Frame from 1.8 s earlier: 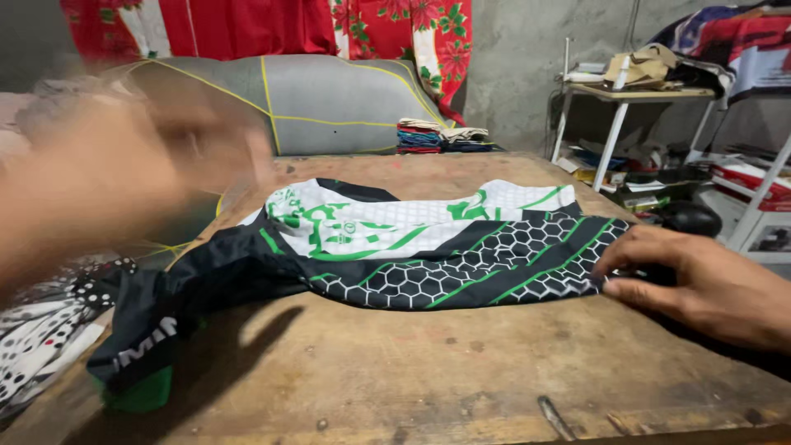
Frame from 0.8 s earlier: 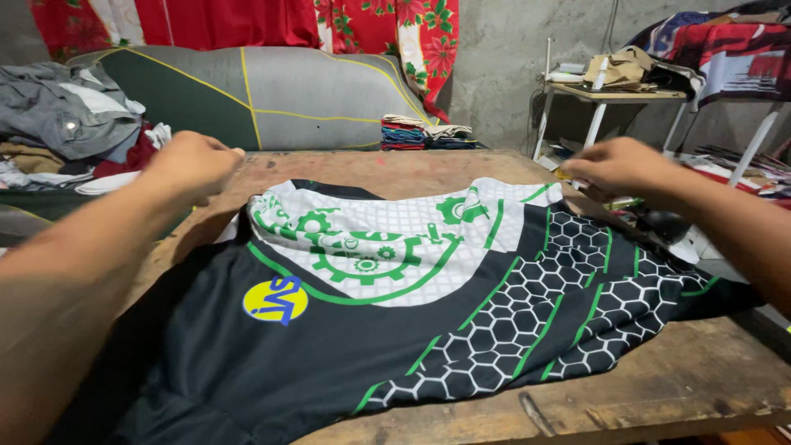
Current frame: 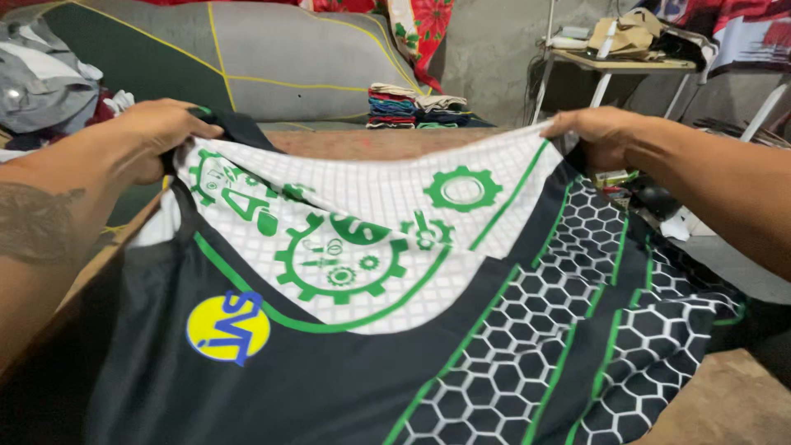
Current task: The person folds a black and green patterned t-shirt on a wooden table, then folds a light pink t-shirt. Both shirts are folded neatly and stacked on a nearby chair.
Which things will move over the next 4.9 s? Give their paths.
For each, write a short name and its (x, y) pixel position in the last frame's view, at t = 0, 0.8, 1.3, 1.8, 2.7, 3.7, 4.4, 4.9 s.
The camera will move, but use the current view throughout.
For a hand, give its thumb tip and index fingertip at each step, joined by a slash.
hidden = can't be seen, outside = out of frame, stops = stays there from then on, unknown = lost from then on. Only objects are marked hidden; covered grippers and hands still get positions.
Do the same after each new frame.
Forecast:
black, white and green patterned t-shirt: (389, 315) (397, 308) (398, 314) (404, 304) (392, 280) (371, 257) (361, 254) (366, 243)
left hand: (218, 130)/(206, 112) (237, 144)/(235, 130) (221, 134)/(192, 147) (206, 103)/(191, 90) (241, 236)/(224, 207) (134, 221)/(109, 232) (61, 391)/(62, 364) (25, 362)/(25, 346)
right hand: (546, 130)/(540, 134) (508, 150)/(500, 146) (520, 154)/(525, 150) (523, 127)/(524, 127) (491, 193)/(487, 176) (548, 231)/(537, 204) (658, 301)/(650, 291) (621, 200)/(624, 187)

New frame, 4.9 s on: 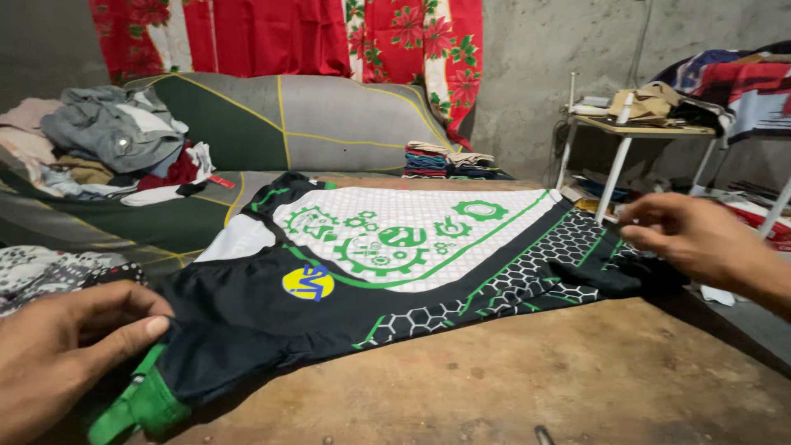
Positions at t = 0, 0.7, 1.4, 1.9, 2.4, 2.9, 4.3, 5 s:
black, white and green patterned t-shirt: (402, 272) (402, 255) (410, 328) (407, 301) (408, 275) (398, 264) (401, 227) (410, 233)
left hand: (149, 343)/(147, 332) (163, 273)/(169, 256) (151, 313)/(182, 299) (244, 180)/(254, 184) (264, 150)/(263, 149) (250, 175)/(225, 160) (205, 167)/(213, 194) (207, 198)/(211, 203)
right hand: (616, 239)/(619, 230) (649, 225)/(642, 233) (698, 270)/(679, 270) (591, 203)/(579, 211) (569, 168)/(567, 177) (547, 212)/(552, 189) (600, 188)/(594, 196) (629, 207)/(612, 194)

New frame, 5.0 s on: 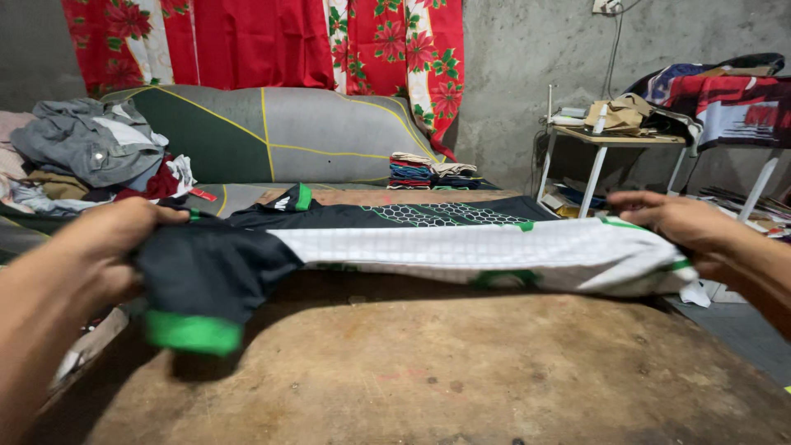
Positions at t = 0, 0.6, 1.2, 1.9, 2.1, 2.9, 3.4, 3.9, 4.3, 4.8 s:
black, white and green patterned t-shirt: (402, 247) (390, 286) (389, 290) (398, 293) (396, 296) (405, 300) (407, 281) stops
left hand: (184, 216)/(189, 221) (124, 308)/(97, 293) (109, 417)/(116, 316) (260, 200)/(270, 193) (277, 210)/(281, 202) (304, 218)/(288, 209) (303, 215)/(285, 209) (375, 258)/(364, 242) (303, 243)/(288, 232) (273, 247)/(261, 232)
right hand: (626, 221)/(609, 207) (672, 271)/(638, 252) (723, 354)/(685, 283) (513, 205)/(512, 201) (496, 211)/(495, 202) (502, 220)/(499, 208) (488, 223)/(487, 205) (394, 269)/(393, 248) (469, 260)/(468, 240) (551, 248)/(562, 230)

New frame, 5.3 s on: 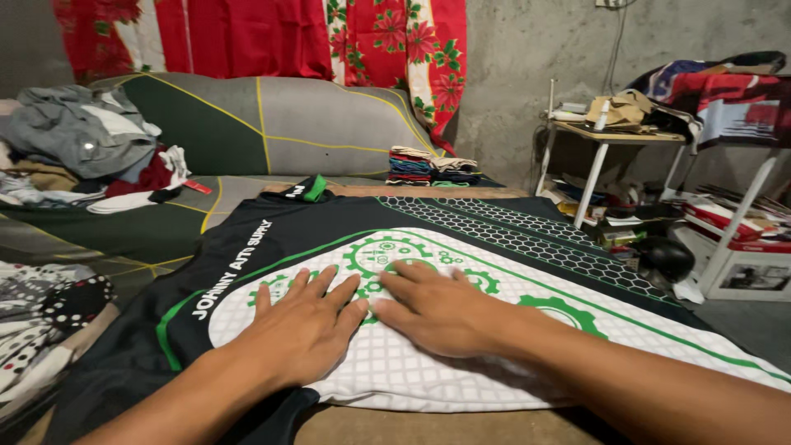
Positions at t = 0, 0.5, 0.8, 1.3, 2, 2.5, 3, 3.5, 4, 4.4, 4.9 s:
black, white and green patterned t-shirt: (402, 272) (402, 272) (402, 272) (403, 305) (409, 283) (415, 272) (413, 270) (404, 268) (398, 274) (404, 280) (404, 280)
left hand: (360, 309)/(352, 277) (354, 316)/(341, 286) (311, 283)/(306, 265) outside/(89, 429) (136, 237)/(142, 231) (214, 248)/(194, 263) (188, 260)/(166, 258) (138, 296)/(122, 330) (113, 308)/(107, 317) (292, 248)/(290, 242) (342, 266)/(336, 254)
right hand: (381, 308)/(381, 272) (582, 309)/(579, 280) (617, 329)/(616, 300) (752, 399)/(718, 366) (689, 258)/(679, 255) (608, 254)/(604, 249) (603, 253)/(601, 239) (572, 250)/(566, 241) (530, 287)/(525, 263) (452, 273)/(448, 266) (412, 296)/(400, 282)

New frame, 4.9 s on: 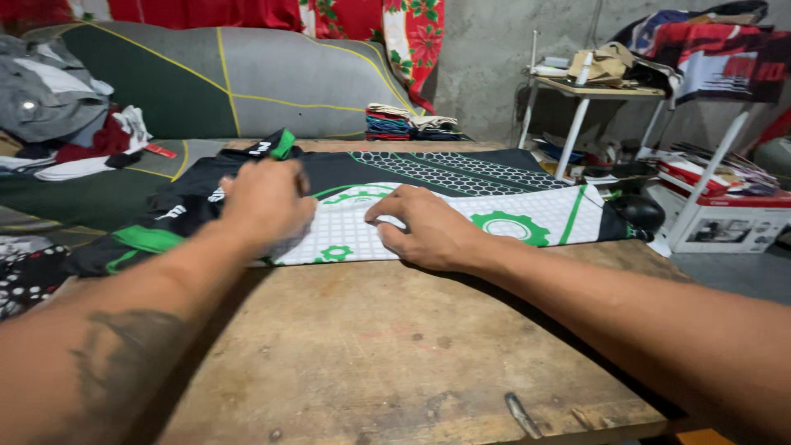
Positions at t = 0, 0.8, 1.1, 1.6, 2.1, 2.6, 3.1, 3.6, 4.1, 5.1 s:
black, white and green patterned t-shirt: (371, 208) (371, 208) (371, 208) (365, 215) (383, 198) (387, 203) (375, 215) (362, 211) (362, 211) (374, 240)
left hand: (313, 207)/(307, 195) (372, 235)/(359, 209) (313, 194)/(310, 177) (182, 200)/(136, 222) (176, 207)/(147, 215) (176, 206)/(148, 221) (166, 217)/(135, 227) (217, 228)/(220, 216) (198, 170)/(198, 161) (204, 170)/(180, 164)
right hand: (383, 231)/(371, 220) (533, 217)/(529, 194) (521, 209)/(524, 188) (278, 201)/(291, 201) (286, 196)/(297, 188) (286, 208)/(304, 177) (244, 216)/(244, 202) (243, 238)/(248, 208) (458, 171)/(458, 163) (505, 162)/(495, 155)

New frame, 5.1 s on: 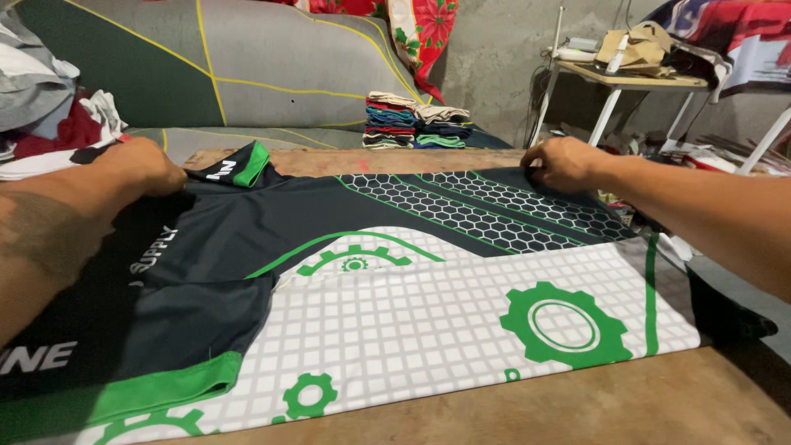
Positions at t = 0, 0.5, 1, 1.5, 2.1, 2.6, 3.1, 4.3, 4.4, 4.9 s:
black, white and green patterned t-shirt: (383, 278) (373, 277) (371, 271) (350, 286) (373, 316) (366, 335) (361, 334) (326, 375) (314, 390) (278, 360)
left hand: (182, 183)/(154, 175) (186, 185)/(175, 192) (149, 159)/(158, 167) (47, 214)/(70, 222) (70, 263)/(78, 276) (35, 277)/(48, 285) outside/(12, 299) (106, 364)/(96, 321) (111, 347)/(110, 330) (117, 345)/(100, 337)
right hand: (538, 176)/(526, 167) (539, 182)/(540, 172) (556, 184)/(555, 180) (615, 209)/(610, 205) (624, 257)/(623, 238) (642, 256)/(639, 236) (659, 256)/(652, 243) (320, 247)/(325, 251) (262, 253)/(269, 260) (207, 261)/(218, 254)

